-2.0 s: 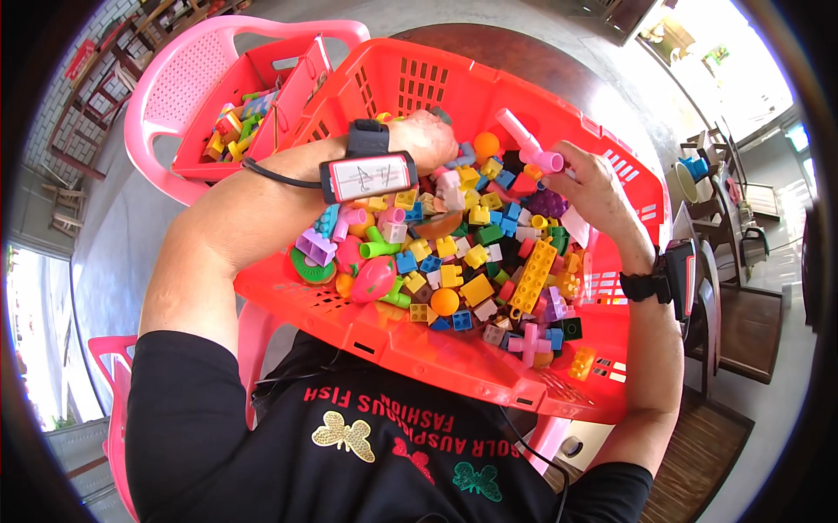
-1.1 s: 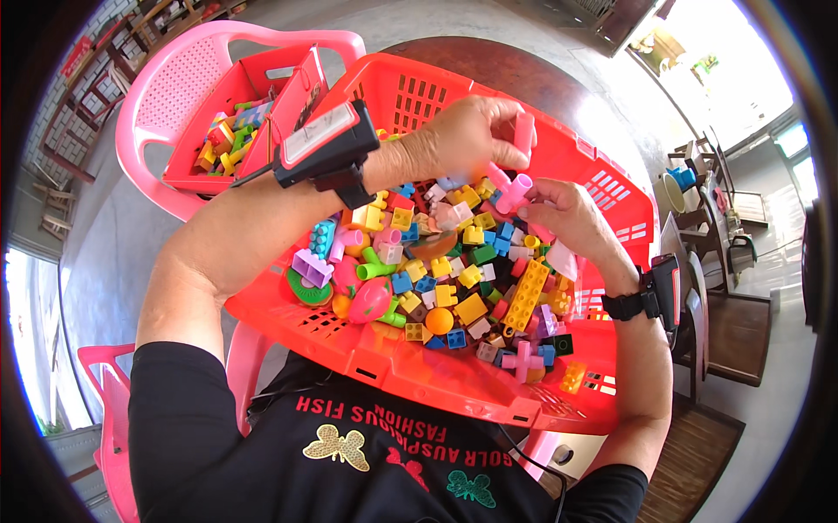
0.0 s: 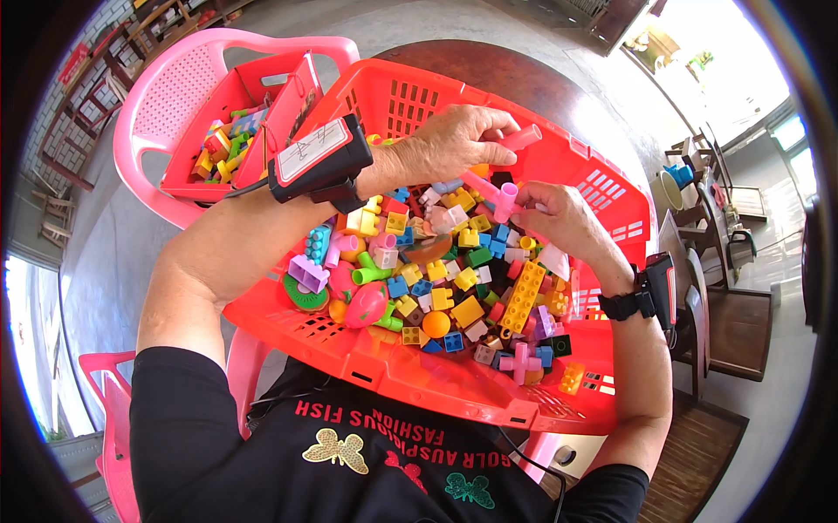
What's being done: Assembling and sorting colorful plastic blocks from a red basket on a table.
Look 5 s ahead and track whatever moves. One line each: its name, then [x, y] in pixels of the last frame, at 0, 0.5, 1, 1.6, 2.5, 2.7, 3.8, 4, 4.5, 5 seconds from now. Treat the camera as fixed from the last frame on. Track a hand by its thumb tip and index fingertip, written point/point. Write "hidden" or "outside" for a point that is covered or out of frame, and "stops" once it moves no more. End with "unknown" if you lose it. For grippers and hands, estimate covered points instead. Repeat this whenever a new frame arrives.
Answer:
pink pipe cross with attached tube: [501, 199] [501, 206] [499, 205] [497, 207] [484, 232] [482, 232] [518, 181] [527, 173] [497, 182] [483, 149]
pink straight tube: [521, 137] [516, 174] [498, 177] [507, 167] [495, 202] [494, 206] [542, 151] [560, 147] [532, 194] [525, 152]
crumpled white tissue: [554, 261] [556, 263] [556, 264] [549, 264] [535, 282] [536, 284] [556, 246] [555, 244] [555, 246] [576, 251]
left hand: [517, 162]/[515, 142] [503, 175]/[504, 152] [493, 180]/[493, 159] [508, 189]/[509, 172] [492, 221]/[497, 201] [490, 224]/[492, 203] [513, 189]/[515, 158] [509, 166]/[557, 142] [487, 178]/[516, 151] [483, 151]/[493, 130]
right hand: [514, 217]/[519, 209] [513, 223]/[518, 211] [514, 226]/[519, 212] [511, 224]/[513, 210] [493, 249]/[506, 239] [489, 250]/[503, 246] [518, 196]/[539, 196] [533, 180]/[534, 186] [544, 168]/[524, 190] [543, 211]/[547, 196]

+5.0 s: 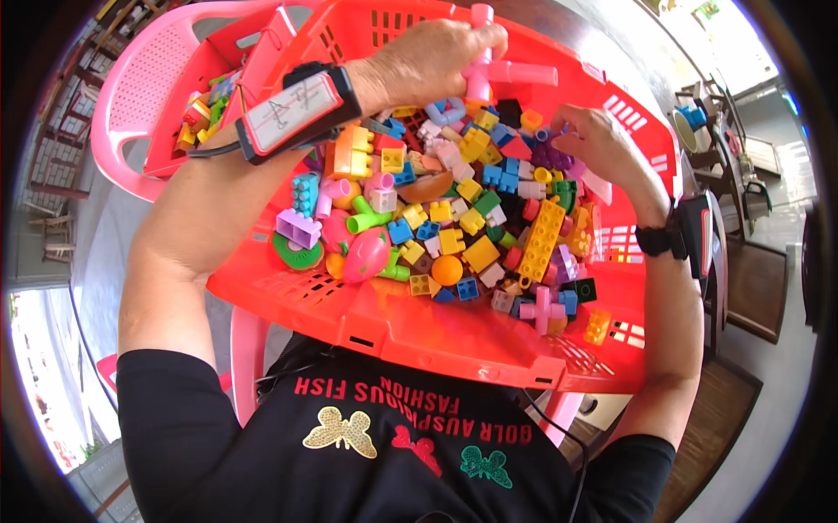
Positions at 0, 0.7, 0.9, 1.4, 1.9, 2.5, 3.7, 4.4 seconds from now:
pink pipe cross with attached tube: [482, 72] [464, 85] [470, 83] [484, 71] [480, 98] [459, 111] [458, 120] [485, 117]
pink straight tube: [530, 73] [508, 97] [515, 94] [532, 64] [513, 105] [488, 123] [487, 122] [508, 115]
crumpled white tissue: [596, 184] [592, 239] [578, 274] hidden hidden [586, 238] hidden hidden
left hand: [482, 74]/[491, 50] [451, 89]/[485, 67] [453, 90]/[488, 67] [482, 106]/[508, 66] [458, 108]/[502, 87] [448, 110]/[473, 99] [448, 125]/[465, 114] [459, 124]/[475, 109]
right hand: [557, 139]/[559, 124] [532, 215]/[532, 203] [521, 282]/[515, 265] [519, 297]/[509, 283] [516, 243]/[502, 225] [534, 209]/[522, 196] [485, 203]/[459, 195] [369, 190]/[347, 180]

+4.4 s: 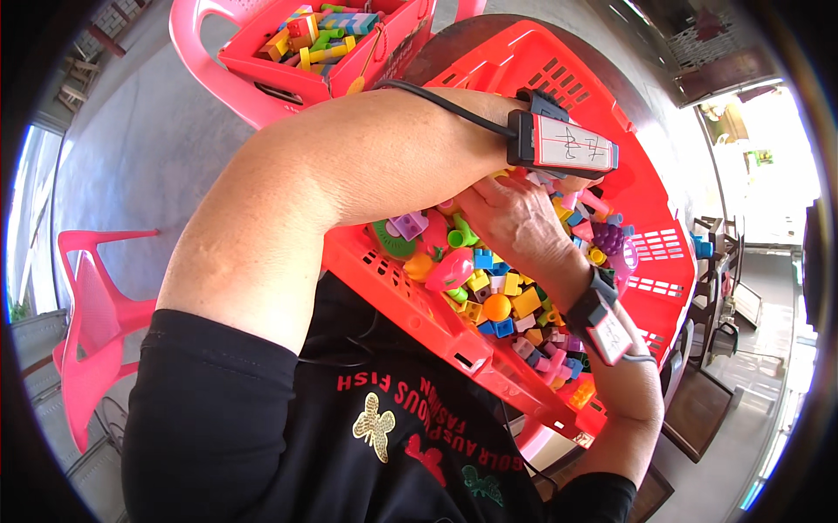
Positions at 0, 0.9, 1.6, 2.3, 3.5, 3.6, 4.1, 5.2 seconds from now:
pink pipe cross with attached tube: [576, 194] [633, 175] [610, 172] [607, 170] [596, 195] [596, 195] [601, 201] [619, 182]
pink straight tube: [594, 203] [664, 173] [639, 194] [631, 195] [619, 216] [619, 216] [621, 222] [639, 204]
pink cross pipe connector: hidden [671, 221] [663, 220] [651, 221] [641, 237] [641, 237] [644, 242] [659, 224]
crumpled white tissue: hidden [651, 280] [647, 274] [637, 277] [623, 284] [623, 283] [626, 291] [638, 267]
left hand: [555, 189]/[569, 181] [611, 188]/[633, 181] [604, 185]/[618, 176] [598, 174]/[622, 175] [606, 215]/[603, 199] [607, 217]/[603, 202] [606, 223]/[605, 207] [569, 161]/[578, 150]
right hand: [474, 210]/[460, 190] [671, 236]/[674, 208] [670, 233]/[664, 230] [654, 232]/[651, 230] [635, 233]/[636, 240] [635, 233]/[636, 241] [639, 237]/[639, 240] [656, 216]/[655, 216]

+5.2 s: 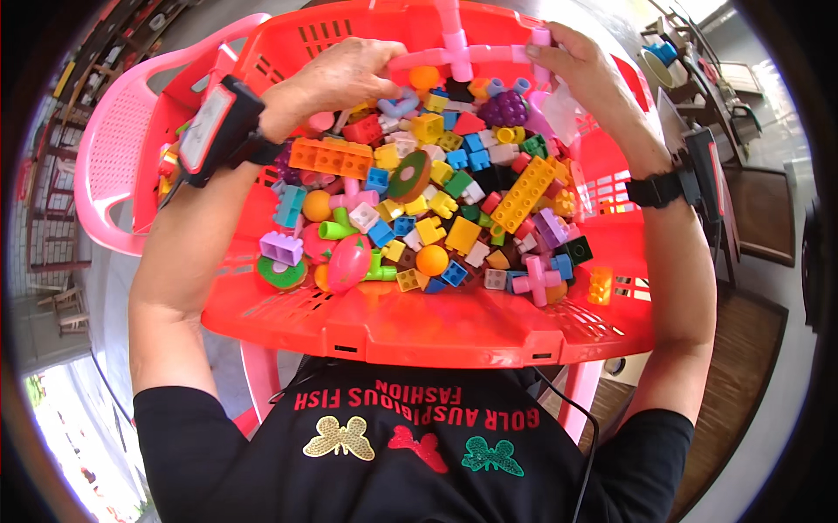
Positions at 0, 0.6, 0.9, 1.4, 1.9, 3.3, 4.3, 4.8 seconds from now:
pink pipe cross with attached tube: [458, 55] [481, 54] [472, 29] [451, 57] [438, 65] [425, 129] [438, 151] [446, 162]
pink straight tube: [499, 54] [519, 45] [511, 27] [491, 51] [481, 58] [448, 119] [462, 128] [466, 141]
pink cross pipe connector: [538, 54] [558, 41] [552, 28] [532, 51] [523, 55] hidden [494, 97] [495, 103]
pink cross pipe connector: [537, 281] [537, 281] [537, 281] [537, 281] [537, 284] [466, 82] [431, 26] [441, 66]
small blue block: [562, 267] [562, 267] [562, 267] [562, 267] hidden [446, 47] hidden hidden
crumpled white tissue: [559, 112] [578, 100] [561, 89] [548, 107] [543, 111] [537, 154] [541, 145] [538, 146]
left hand: [394, 84]/[400, 66] [398, 101]/[392, 83] [423, 118]/[433, 104] [530, 277]/[539, 269] [534, 273]/[531, 263] [458, 98]/[450, 52] [446, 28]/[442, 43] [450, 68]/[443, 79]
right hand: [527, 48]/[530, 50] [552, 22]/[560, 36] [552, 23]/[552, 28] [527, 34]/[537, 46] [528, 39]/[526, 46] [490, 100]/[492, 91] [497, 91]/[499, 83] [493, 98]/[496, 88]

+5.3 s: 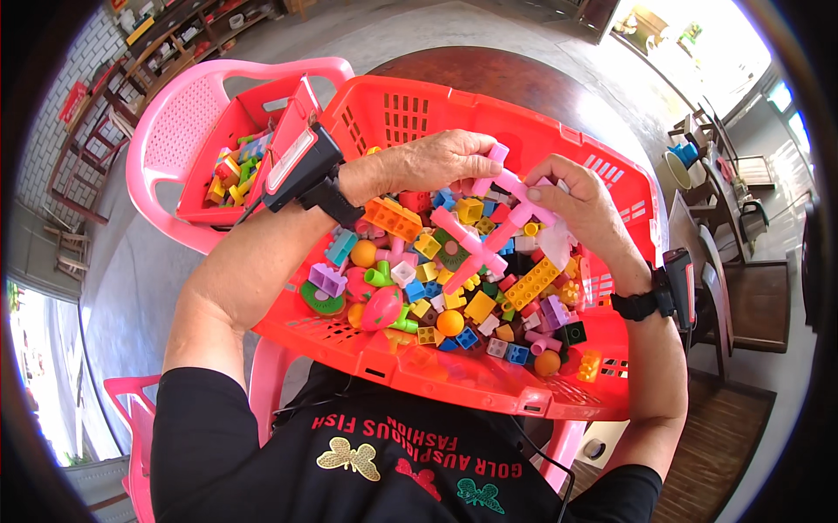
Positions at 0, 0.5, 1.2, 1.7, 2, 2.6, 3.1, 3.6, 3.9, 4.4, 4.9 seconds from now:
pink pipe cross with attached tube: [483, 254] [522, 280] [519, 281] [482, 262] [486, 262] [517, 257] [512, 189] [508, 189] [515, 206] [528, 188] [516, 195]
pink straight tube: [503, 234] [536, 252] [534, 257] [497, 239] [502, 241] [532, 225] [513, 156] [511, 157] [524, 176] [535, 153] [519, 164]
pink cross pipe connector: [529, 203] [552, 213] [552, 220] [518, 202] [525, 204] [549, 181] [512, 114] [512, 113] [530, 134] [538, 112] [520, 122]
pink cross pipe connector: [492, 170] [506, 184] [519, 185] [487, 185] [495, 184] [508, 162] [475, 111] [476, 112] [500, 129] [502, 111] [483, 135]
crumpled white tissue: [554, 243] [566, 249] [559, 259] [584, 235] [563, 254] [571, 220] hidden hidden hidden hidden [591, 222]
left hand: [504, 165]/[492, 181] [526, 190]/[514, 194] [546, 198]/[533, 200] [511, 191]/[490, 197] [512, 171]/[506, 184] [529, 225]/[541, 238] [513, 171]/[525, 171] [515, 175]/[526, 175] [530, 199]/[529, 197] [534, 169]/[542, 171] [519, 175]/[524, 169]
right hand: [529, 193]/[531, 190] [542, 182]/[551, 178] [549, 177]/[557, 180] [565, 164]/[554, 183] [526, 200]/[526, 192] [565, 149]/[553, 146] [580, 211]/[574, 203] [575, 230]/[575, 231] [563, 235]/[565, 236] [570, 219]/[572, 206] [584, 167]/[584, 151]

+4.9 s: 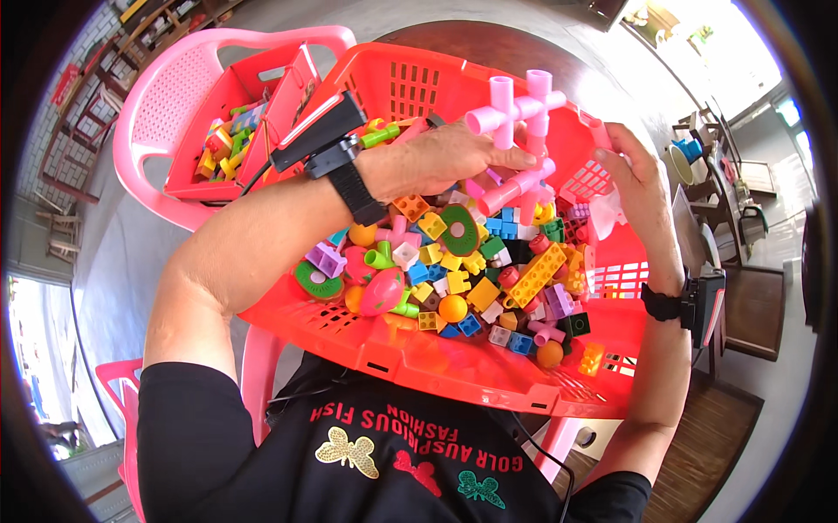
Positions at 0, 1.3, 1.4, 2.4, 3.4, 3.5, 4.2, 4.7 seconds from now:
pink pipe cross with attached tube: [530, 179] [531, 145] [532, 154] [518, 169] [490, 149] [488, 159] [484, 207] [489, 212]
pink straight tube: [536, 146] [520, 110] [525, 118] [529, 130] [489, 116] [490, 128] [498, 186] [501, 190]
pink cross pipe connector: [540, 102] [504, 65] [515, 71] [548, 76] [486, 77] [493, 87] [514, 166] [513, 169]
pink cross pipe connector: [500, 112] [460, 75] [467, 77] [492, 56] [446, 76] [453, 82] [493, 144] [495, 147]
pink straight tube: [600, 133] [584, 147] [579, 154] [564, 186] [534, 150] [530, 167] [502, 233] [507, 236]
crumpled white tissue: [605, 213] [597, 215] [594, 218] [583, 264] hidden hidden hidden hidden
left hand: [536, 159]/[540, 152] [517, 145]/[527, 135] [521, 151]/[530, 142] [517, 187]/[514, 175] [494, 141]/[489, 153] [492, 157]/[485, 164] [474, 182]/[468, 183] [488, 175]/[473, 173]
right hand: [601, 156]/[602, 139] [580, 167]/[589, 148] [577, 170]/[585, 151] [554, 199]/[563, 178] [583, 191]/[590, 187] [584, 204]/[588, 198] [579, 223]/[579, 223] [580, 235]/[582, 238]

